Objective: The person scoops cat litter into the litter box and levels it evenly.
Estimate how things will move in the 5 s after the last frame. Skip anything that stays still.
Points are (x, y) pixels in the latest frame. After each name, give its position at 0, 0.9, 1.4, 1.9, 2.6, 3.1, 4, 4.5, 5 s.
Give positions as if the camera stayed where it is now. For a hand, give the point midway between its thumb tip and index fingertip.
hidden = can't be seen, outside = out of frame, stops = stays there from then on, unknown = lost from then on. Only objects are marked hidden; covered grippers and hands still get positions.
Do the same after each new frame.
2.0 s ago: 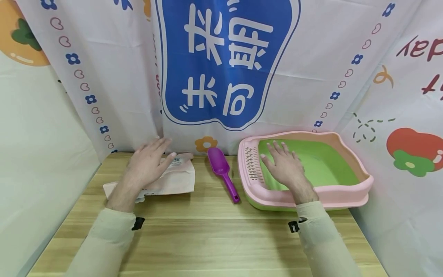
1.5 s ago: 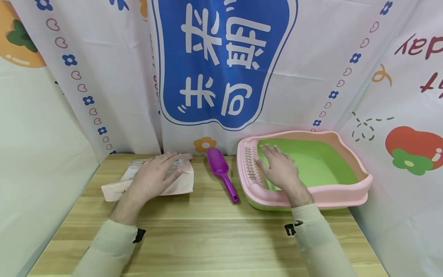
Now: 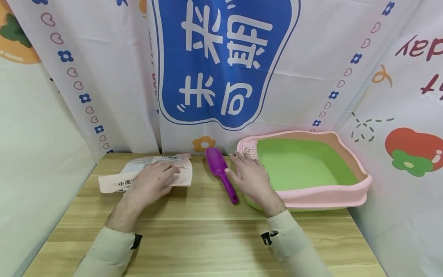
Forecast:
pale pink cat litter bag: (148, 172) (147, 168) (153, 168) (158, 168) (167, 167) (169, 167) (170, 168) (169, 166) (166, 167)
piano-key bag clip: hidden (125, 178) (128, 175) (129, 175) (165, 169) (162, 166) (163, 166) (172, 175) (183, 191)
left hand: (170, 178) (165, 175) (169, 174) (171, 173) (163, 170) (152, 165) (154, 165) (167, 174) (180, 191)
right hand: (222, 162) (193, 168) (183, 174) (185, 174) (197, 164) (202, 162) stops

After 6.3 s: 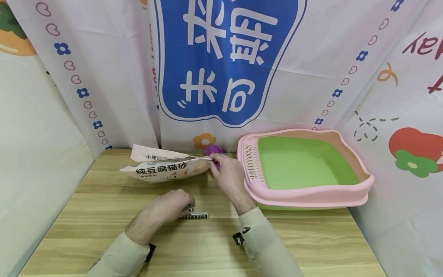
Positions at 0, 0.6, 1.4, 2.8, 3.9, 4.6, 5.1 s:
pale pink cat litter bag: (167, 166) (167, 166) (169, 166) (172, 162) (179, 162) (177, 163) (178, 158)
left hand: (184, 213) (184, 192) (169, 171) (163, 170) (165, 163) (160, 161) (159, 153)
right hand: (203, 159) (203, 159) (202, 160) (205, 151) (205, 151) (205, 151) (205, 146)

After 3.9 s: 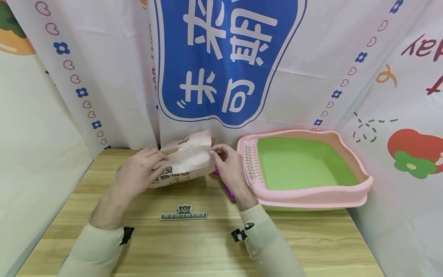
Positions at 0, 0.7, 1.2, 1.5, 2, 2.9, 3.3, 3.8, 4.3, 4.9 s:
pale pink cat litter bag: (179, 162) (176, 163) (177, 158) (176, 158) (176, 158) (176, 168) (174, 169) (170, 174) (173, 165) (169, 162)
left hand: (164, 163) (159, 161) (158, 153) (158, 152) (159, 151) (164, 164) (166, 158) (160, 173) (158, 150) (143, 138)
right hand: (204, 151) (205, 151) (204, 146) (191, 148) (188, 152) (193, 156) stops

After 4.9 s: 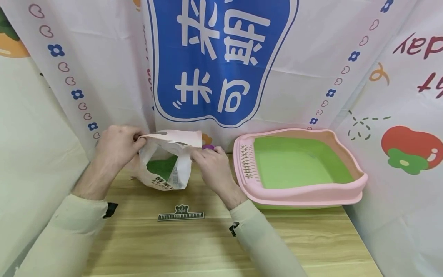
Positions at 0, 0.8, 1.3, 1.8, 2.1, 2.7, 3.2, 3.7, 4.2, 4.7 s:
purple plastic scoop: (209, 148) (209, 148) (209, 148) (209, 148) (209, 148) (212, 160) (217, 162) (211, 164) stops
left hand: (139, 139) (136, 146) (152, 150) (150, 147) stops
right hand: (188, 157) (180, 153) (193, 151) (198, 150) (201, 155) (207, 166) (209, 172) (208, 175) (210, 179) (210, 175)

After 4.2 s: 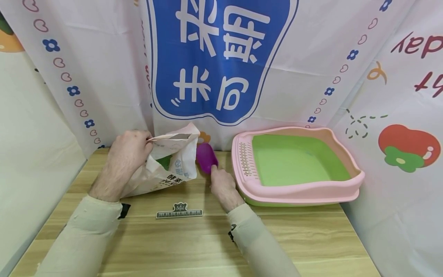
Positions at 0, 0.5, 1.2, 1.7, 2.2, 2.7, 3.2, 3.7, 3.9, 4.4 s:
pale pink cat litter bag: (164, 164) (165, 164) (164, 164) (164, 164) (165, 163) (169, 159) (171, 157) stops
purple plastic scoop: (210, 165) (210, 165) (209, 163) (211, 158) (218, 151) (222, 143) (226, 141) (232, 140) (230, 140) (219, 147)
left hand: (145, 143) (146, 143) (145, 143) (145, 143) (147, 142) (149, 135) (152, 135) (154, 137) stops
right hand: (208, 177) (209, 173) (210, 167) (209, 160) (214, 153) (223, 146) (229, 145) (238, 144) (238, 145) (226, 151)

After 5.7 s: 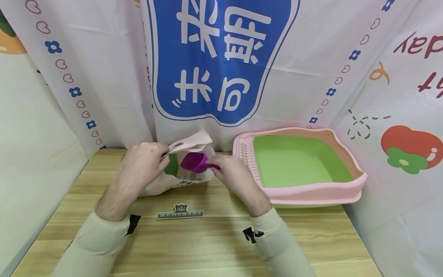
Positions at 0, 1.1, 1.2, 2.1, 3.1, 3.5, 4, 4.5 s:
purple plastic scoop: (201, 164) (197, 173) (196, 173) (185, 171) (184, 170) (185, 167) (187, 164) (190, 160)
right hand: (201, 166) (197, 175) (195, 175) (180, 174) (181, 173) (182, 169) (187, 165) (195, 161)

